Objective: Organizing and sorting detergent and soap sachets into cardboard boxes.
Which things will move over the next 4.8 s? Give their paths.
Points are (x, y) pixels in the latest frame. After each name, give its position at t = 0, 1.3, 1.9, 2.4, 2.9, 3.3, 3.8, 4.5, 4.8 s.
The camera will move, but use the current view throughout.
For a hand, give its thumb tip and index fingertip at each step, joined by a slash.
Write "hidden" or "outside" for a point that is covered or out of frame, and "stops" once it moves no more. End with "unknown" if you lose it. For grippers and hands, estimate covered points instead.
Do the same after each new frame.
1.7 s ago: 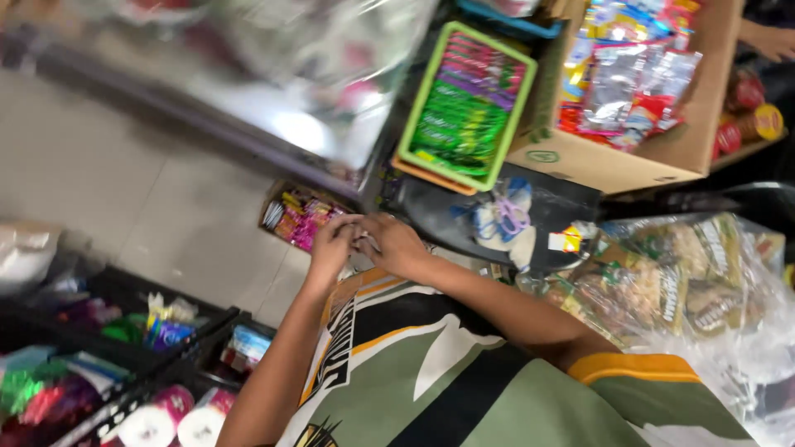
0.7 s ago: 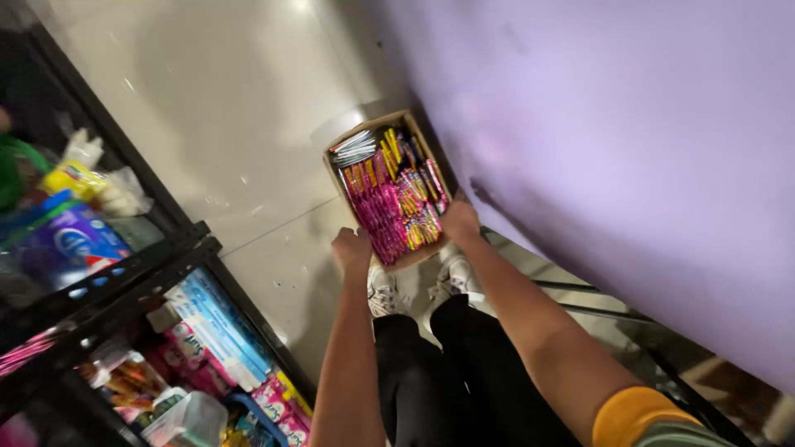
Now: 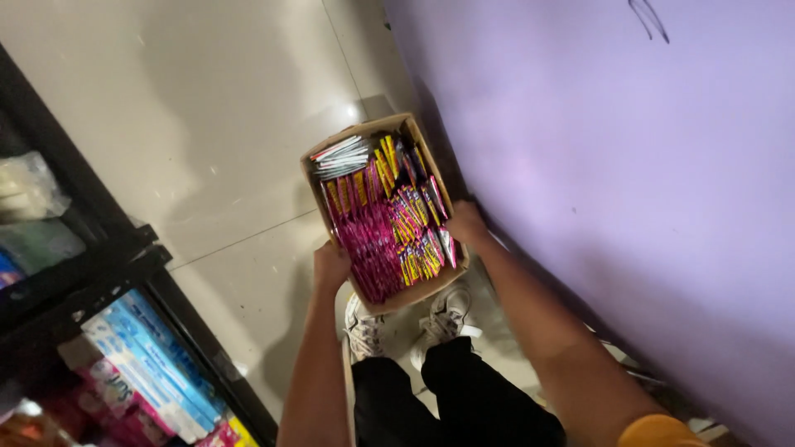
cardboard box of pink and yellow sachets: (385, 214) (547, 307) (604, 244) (680, 223) (793, 175) (719, 164) (738, 170) (761, 126) (789, 107)
left hand: (344, 241)/(340, 243) (379, 295)/(356, 297) (427, 225)/(406, 220) (520, 169)/(489, 163) (611, 103)/(566, 101) (585, 65)/(539, 67) (559, 77)/(535, 72) (542, 98)/(520, 76) (565, 92)/(547, 69)
right hand: (451, 219)/(454, 216) (622, 349)/(616, 337) (622, 343)/(615, 334) (654, 332)/(649, 315) (741, 311)/(741, 296) (714, 266)/(710, 251) (734, 282)/(735, 260) (788, 258)/(788, 235) (781, 249)/(778, 239)

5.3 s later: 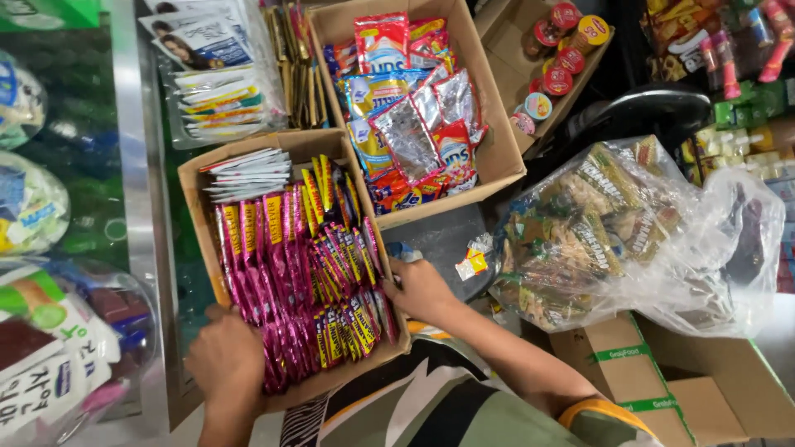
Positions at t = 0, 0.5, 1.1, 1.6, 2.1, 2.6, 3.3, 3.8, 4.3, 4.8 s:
cardboard box of pink and yellow sachets: (296, 267) (305, 259) (296, 256) (269, 267) (274, 256) (258, 277) (231, 268) (220, 260) (220, 264) (201, 274)
blue and gold Breeze sachet: (373, 99) (399, 120) (416, 112) (443, 148) (428, 178) (408, 203) (456, 276) (381, 268) (365, 273) (365, 273)
silver-backed sachet with red edges: (407, 139) (407, 139) (407, 139) (407, 139) (407, 139) (375, 204) (480, 243) (403, 222) (389, 242) (389, 242)
red Surf sachet: (455, 151) (455, 151) (455, 151) (455, 151) (455, 151) (455, 151) (455, 151) (455, 151) (379, 171) (309, 229)
left hand: (250, 324)/(220, 326) (240, 318)/(219, 330) (268, 306)/(262, 302) (313, 320)/(288, 287) (288, 319)/(289, 289) (330, 311)/(323, 285) (311, 286)/(303, 262) (293, 278)/(284, 254) (280, 275)/(272, 257) (286, 281)/(245, 240)
right hand: (386, 282)/(386, 269) (380, 156)/(380, 126) (439, 106)/(444, 98) (457, 91)/(464, 100) (407, 124)/(429, 119) (397, 201)/(399, 173) (481, 250)/(476, 255) (391, 271)/(405, 260) (399, 171)/(399, 152) (370, 199)/(374, 193)

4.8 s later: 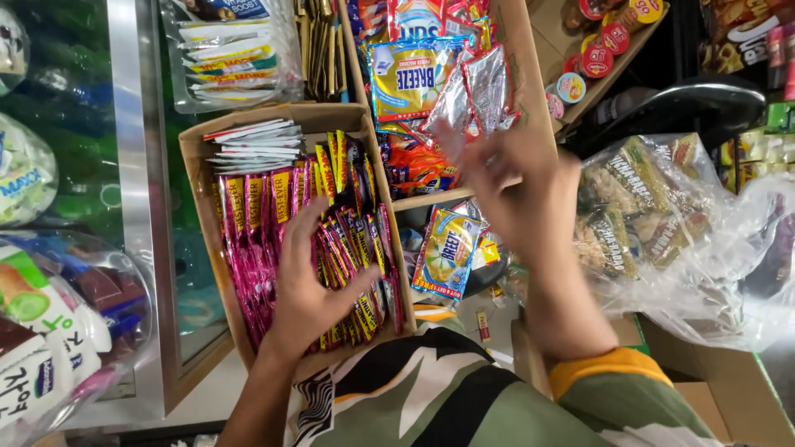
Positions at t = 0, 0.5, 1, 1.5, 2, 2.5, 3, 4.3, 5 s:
red Surf sachet: (398, 207) (315, 269) (263, 273) (195, 302) (177, 401) outside (286, 282) (281, 311) (252, 272)
red Surf sachet: (488, 87) (463, 76) (449, 126) (315, 286) (423, 410) (308, 413) (317, 285) (319, 344) (295, 302)
red Surf sachet: (452, 109) (452, 109) (452, 109) (452, 109) (452, 109) (452, 109) (452, 109) (449, 106) (424, 193)
left hand: (364, 257)/(326, 208) (337, 277)/(341, 255) (301, 269)/(311, 249) (273, 261)/(320, 235) (267, 280)/(282, 292) (324, 280)/(331, 304) (296, 256)/(312, 225) (311, 345)/(327, 293) (270, 264)/(319, 261)
right hand: (464, 171)/(469, 165) (447, 105)/(487, 62) (460, 134)/(453, 121) (363, 295)/(347, 226) (487, 295)/(476, 299) (292, 301)/(287, 287) (373, 224)/(362, 225) (423, 123)/(470, 104) (464, 206)/(464, 173)

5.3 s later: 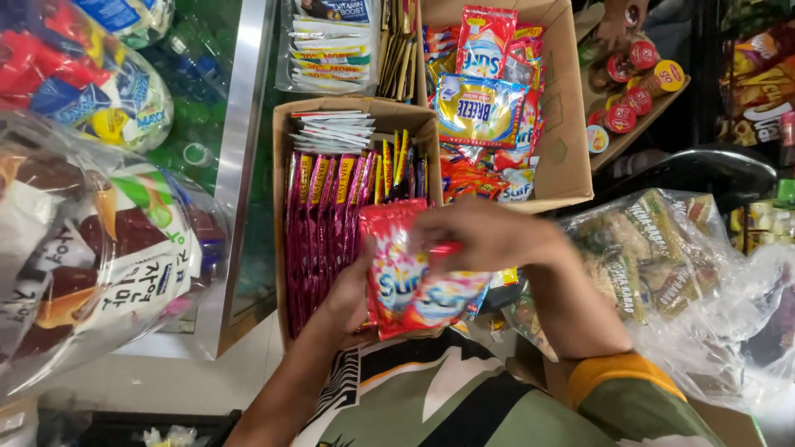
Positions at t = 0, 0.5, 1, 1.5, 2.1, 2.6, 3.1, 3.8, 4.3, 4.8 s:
red Surf sachet: (388, 230) (360, 224) (375, 227) (376, 200) (380, 194) (376, 191) (370, 166) (423, 223) (488, 231) (481, 140)
red Surf sachet: (395, 271) (368, 242) (382, 244) (381, 219) (378, 217) (373, 215) (371, 206) (432, 247) (498, 238) (486, 130)
red Surf sachet: (445, 288) (384, 279) (392, 279) (392, 254) (397, 227) (396, 229) (406, 220) (439, 264) (508, 243) (497, 122)
red Surf sachet: (486, 43) (486, 43) (505, 55) (564, 91) (395, 281) (418, 274) (442, 268) (451, 282) (518, 252) (510, 111)
blue and gold Breeze sachet: (477, 112) (488, 100) (471, 91) stops
left hand: (366, 241)/(406, 244) (374, 273)/(377, 259) (373, 265)/(380, 253) (366, 232)/(391, 239) (352, 214)/(393, 222) (402, 262)/(398, 229) (418, 253)/(414, 220) (455, 278)/(453, 263) (438, 161)/(420, 141) (451, 190)/(442, 179)
right hand: (436, 278)/(418, 250) (483, 83)/(492, 74) (500, 78)/(535, 67) (605, 98)/(606, 92) (390, 278)/(377, 265) (457, 267)/(471, 276) (471, 245)/(455, 238) (452, 281)/(441, 259) (520, 265)/(512, 244) (517, 138)/(514, 125)

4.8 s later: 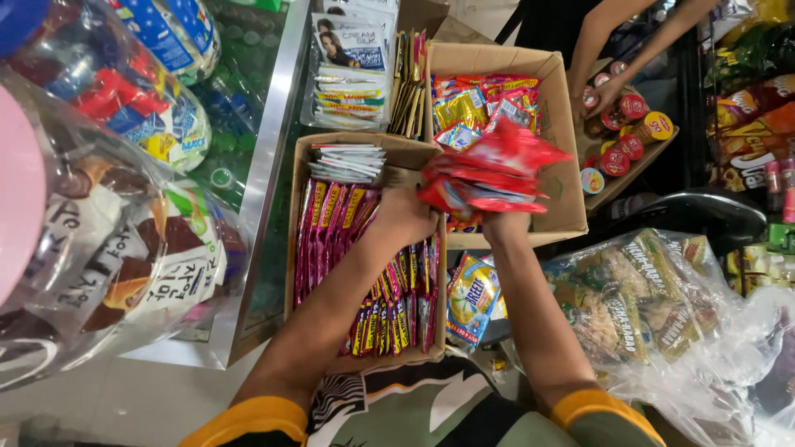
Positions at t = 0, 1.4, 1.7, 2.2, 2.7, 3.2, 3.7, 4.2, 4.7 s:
red Surf sachet: (478, 186) (386, 143) (395, 142) (390, 145) (404, 167) (352, 84) stops
red Surf sachet: (484, 176) (376, 111) (392, 120) (385, 120) (374, 100) (362, 77) stops
red Surf sachet: (492, 164) (380, 102) (400, 110) (385, 109) (375, 92) (363, 73) stops
red Surf sachet: (503, 151) (384, 93) (408, 103) (386, 100) (376, 87) (365, 71) stops
red Surf sachet: (515, 142) (515, 142) (515, 142) (515, 142) (515, 142) (484, 109) (435, 152) (363, 215) (356, 186)
red Surf sachet: (502, 97) (502, 97) (502, 97) (502, 97) (502, 97) (502, 97) (502, 97) (480, 64) (470, 50)
left hand: (434, 215)/(423, 202) (440, 208)/(444, 184) (434, 211)/(430, 206) (430, 203)/(419, 204) (422, 204)/(409, 206) (391, 181)/(382, 174) (392, 156)/(384, 145) (363, 197)/(371, 197) (341, 184)/(380, 164)
right hand: (502, 168)/(498, 155) (411, 200)/(413, 145) (408, 178)/(414, 153) (394, 142)/(395, 118) (362, 159)/(382, 164) (487, 101)/(478, 80) (504, 97)/(496, 86) (431, 40)/(432, 36) (462, 66)/(500, 50)

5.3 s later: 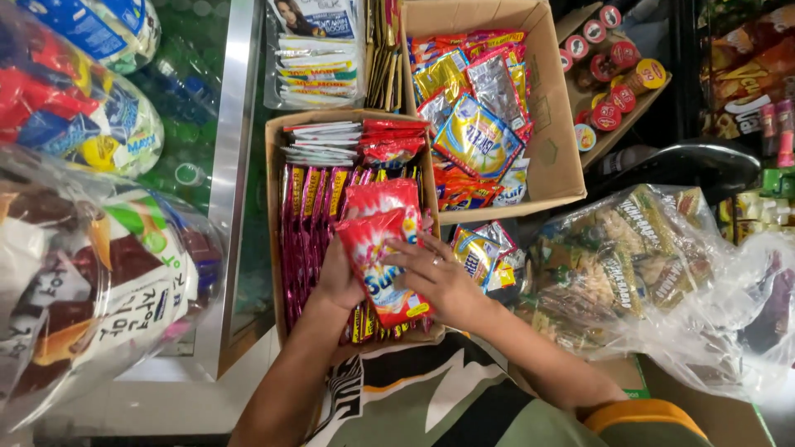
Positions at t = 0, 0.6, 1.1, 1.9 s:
red Surf sachet: (385, 205) (411, 236) (480, 198) (466, 182)
red Surf sachet: (385, 267) (404, 288) (467, 209) (443, 157)
left hand: (348, 211)/(393, 211) (412, 269)/(414, 259) (411, 180)/(415, 142) (438, 197)/(448, 177)
right hand: (415, 291)/(406, 287) (431, 284)/(426, 212) (449, 245)/(451, 207) (461, 178)/(447, 140)

